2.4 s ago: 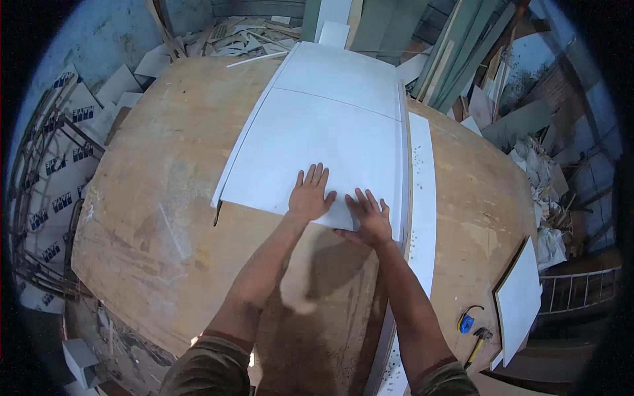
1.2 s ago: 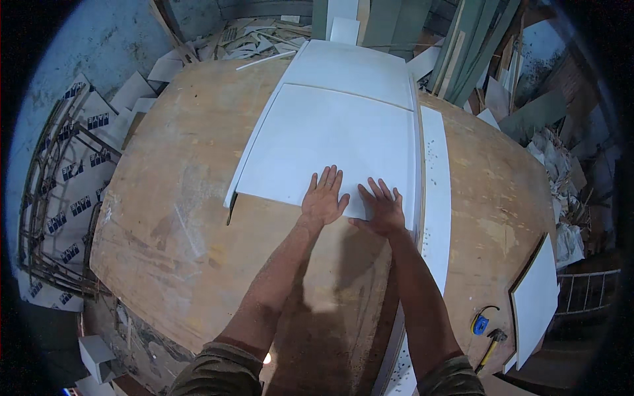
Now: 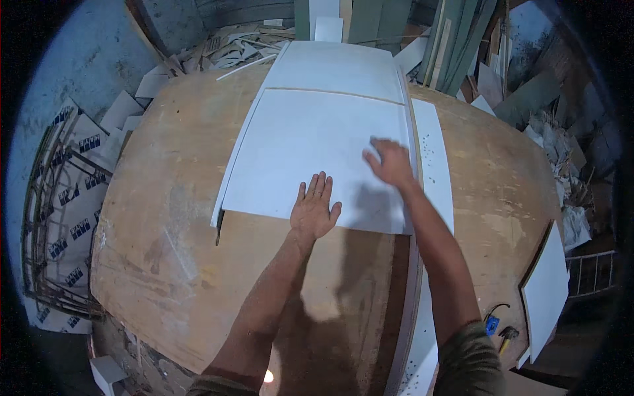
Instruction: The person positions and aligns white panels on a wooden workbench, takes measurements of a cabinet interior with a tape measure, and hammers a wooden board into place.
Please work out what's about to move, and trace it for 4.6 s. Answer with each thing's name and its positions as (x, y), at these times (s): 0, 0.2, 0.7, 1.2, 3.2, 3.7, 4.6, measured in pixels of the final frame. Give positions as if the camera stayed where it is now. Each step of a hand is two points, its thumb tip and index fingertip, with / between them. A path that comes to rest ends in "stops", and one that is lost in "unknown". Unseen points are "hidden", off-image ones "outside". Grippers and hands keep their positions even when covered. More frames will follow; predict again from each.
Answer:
white square panel: (335, 69) (335, 69) (342, 72) (340, 68) hidden (555, 182) (525, 292)
left hand: (337, 201)/(326, 175) (338, 201)/(327, 175) (337, 204)/(325, 179) (336, 203)/(323, 178) (334, 189)/(324, 166) (339, 163)/(331, 143) (309, 376)/(311, 359)
right hand: (367, 152)/(373, 138) (383, 118)/(389, 104) (388, 101)/(391, 88) (396, 91)/(396, 82) unknown

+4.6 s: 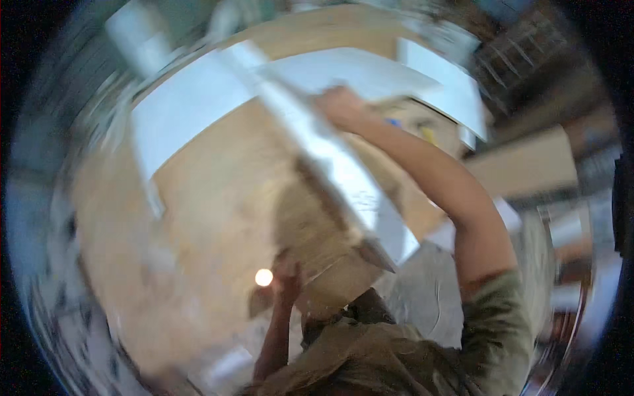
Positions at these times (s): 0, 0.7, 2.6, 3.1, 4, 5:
white square panel: (352, 75) (352, 104) stops
left hand: (298, 260)/(288, 248) (305, 355)/(300, 353) (276, 329)/(277, 321) (277, 379)/(280, 377) outside outside
right hand: (323, 112)/(321, 105) (336, 160)/(328, 144) (386, 303)/(388, 299) (375, 327)/(379, 326) (396, 299)/(399, 295) (412, 280)/(414, 277)

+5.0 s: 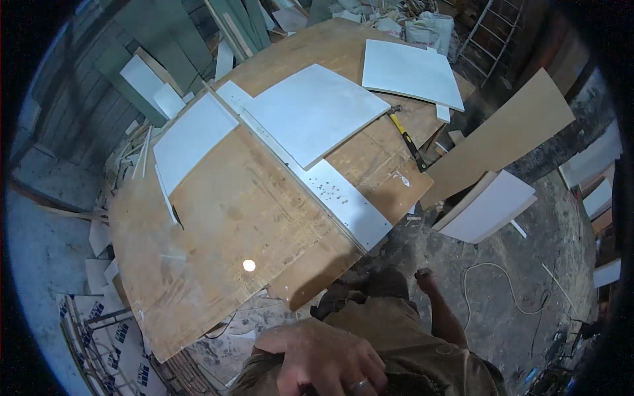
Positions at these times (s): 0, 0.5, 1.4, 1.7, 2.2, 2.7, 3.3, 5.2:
white square panel: (314, 112) (314, 112) (322, 106) (304, 138) (270, 245) (268, 271) (261, 259) (195, 320)
left hand: outside/(316, 393) (332, 238)/(335, 226) (319, 241)/(315, 233) (275, 253)/(275, 240) (253, 305)/(257, 298) (242, 315)/(244, 311) (221, 291)/(216, 290) (174, 357)/(169, 358)
right hand: (413, 274)/(415, 272) (362, 161)/(359, 160) (356, 128)/(348, 127) (376, 166)/(367, 156) (339, 257)/(330, 252) (329, 293)/(331, 297) (316, 292)/(315, 302) (241, 328)/(248, 326)

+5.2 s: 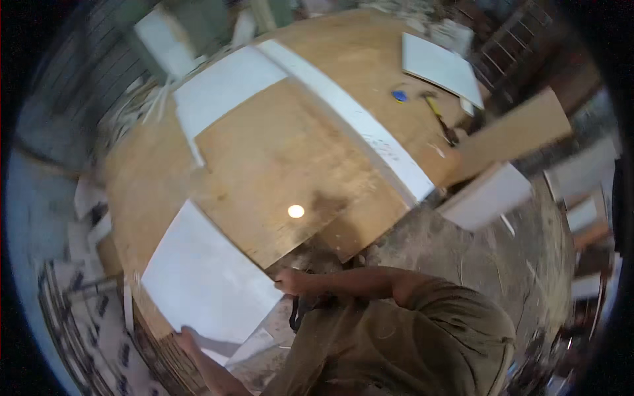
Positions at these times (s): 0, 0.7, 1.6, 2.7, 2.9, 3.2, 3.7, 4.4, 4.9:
blue and yellow tape measure: (399, 95) (399, 95) (372, 93) (542, 259) (545, 259) (556, 258) (566, 254) (575, 219) (573, 185)
left hand: (174, 329)/(166, 332) (318, 185)/(305, 176) (379, 96)/(365, 90) (536, 255)/(533, 259) (540, 258)/(534, 259) (550, 238)/(546, 239) (549, 207)/(547, 208) (561, 191)/(559, 194) (548, 204)/(548, 205)
right hand: (272, 288)/(278, 286) (387, 264)/(388, 255) (408, 298)/(404, 301) (536, 256)/(536, 255) (540, 256)/(539, 256) (549, 259)/(549, 256) (562, 255)/(561, 254) (570, 223)/(568, 221) (569, 190)/(567, 188)

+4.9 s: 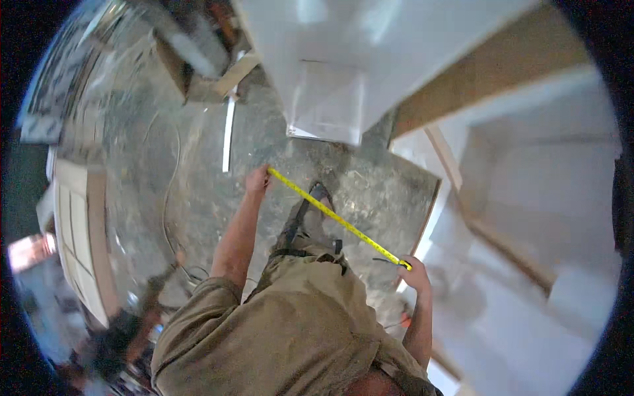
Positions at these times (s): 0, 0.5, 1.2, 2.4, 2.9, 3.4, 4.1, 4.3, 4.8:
blue and yellow tape measure: (406, 265) (441, 190) (400, 150) (382, 145) (381, 146) (382, 145) (386, 146) (380, 146) (375, 144)
left hand: (265, 166)/(268, 170) (305, 143)/(307, 146) (303, 134)/(303, 136) (292, 125)/(293, 131) (287, 127)/(287, 131) (286, 123)/(286, 126) (289, 125)/(288, 127) (282, 123)/(283, 126) (273, 122)/(274, 124)
right hand: (398, 268)/(400, 260) (437, 196)/(434, 189) (399, 155)/(397, 150) (380, 146)/(381, 141) (379, 147)/(379, 142) (379, 146)/(380, 140) (383, 146)/(384, 143) (378, 144)/(380, 140) (374, 143)/(376, 139)

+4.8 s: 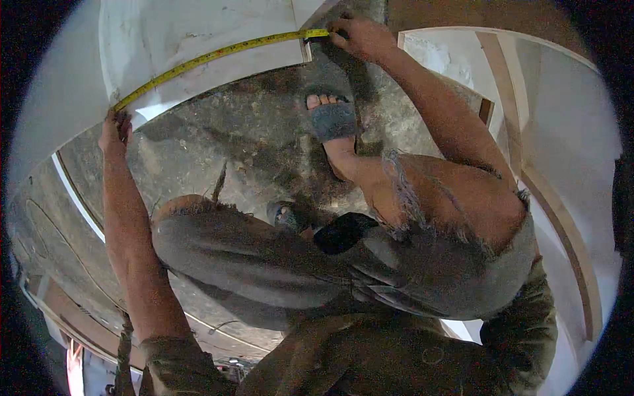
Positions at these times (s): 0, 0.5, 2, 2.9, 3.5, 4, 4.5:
blue and yellow tape measure: (337, 34) (354, 37) (354, 38) (353, 37) (354, 36) (342, 37) (346, 39)
left hand: (112, 108)/(118, 107) (132, 93)/(141, 93) (131, 93)/(139, 95) (130, 94)/(139, 95) (128, 97)/(136, 97) (123, 101)/(130, 101) (122, 105)/(129, 104)
right hand: (333, 35)/(334, 22) (350, 37)/(350, 25) (351, 38)/(351, 26) (351, 36)/(353, 24) (348, 36)/(349, 24) (343, 34)/(344, 23) (338, 37)/(340, 24)

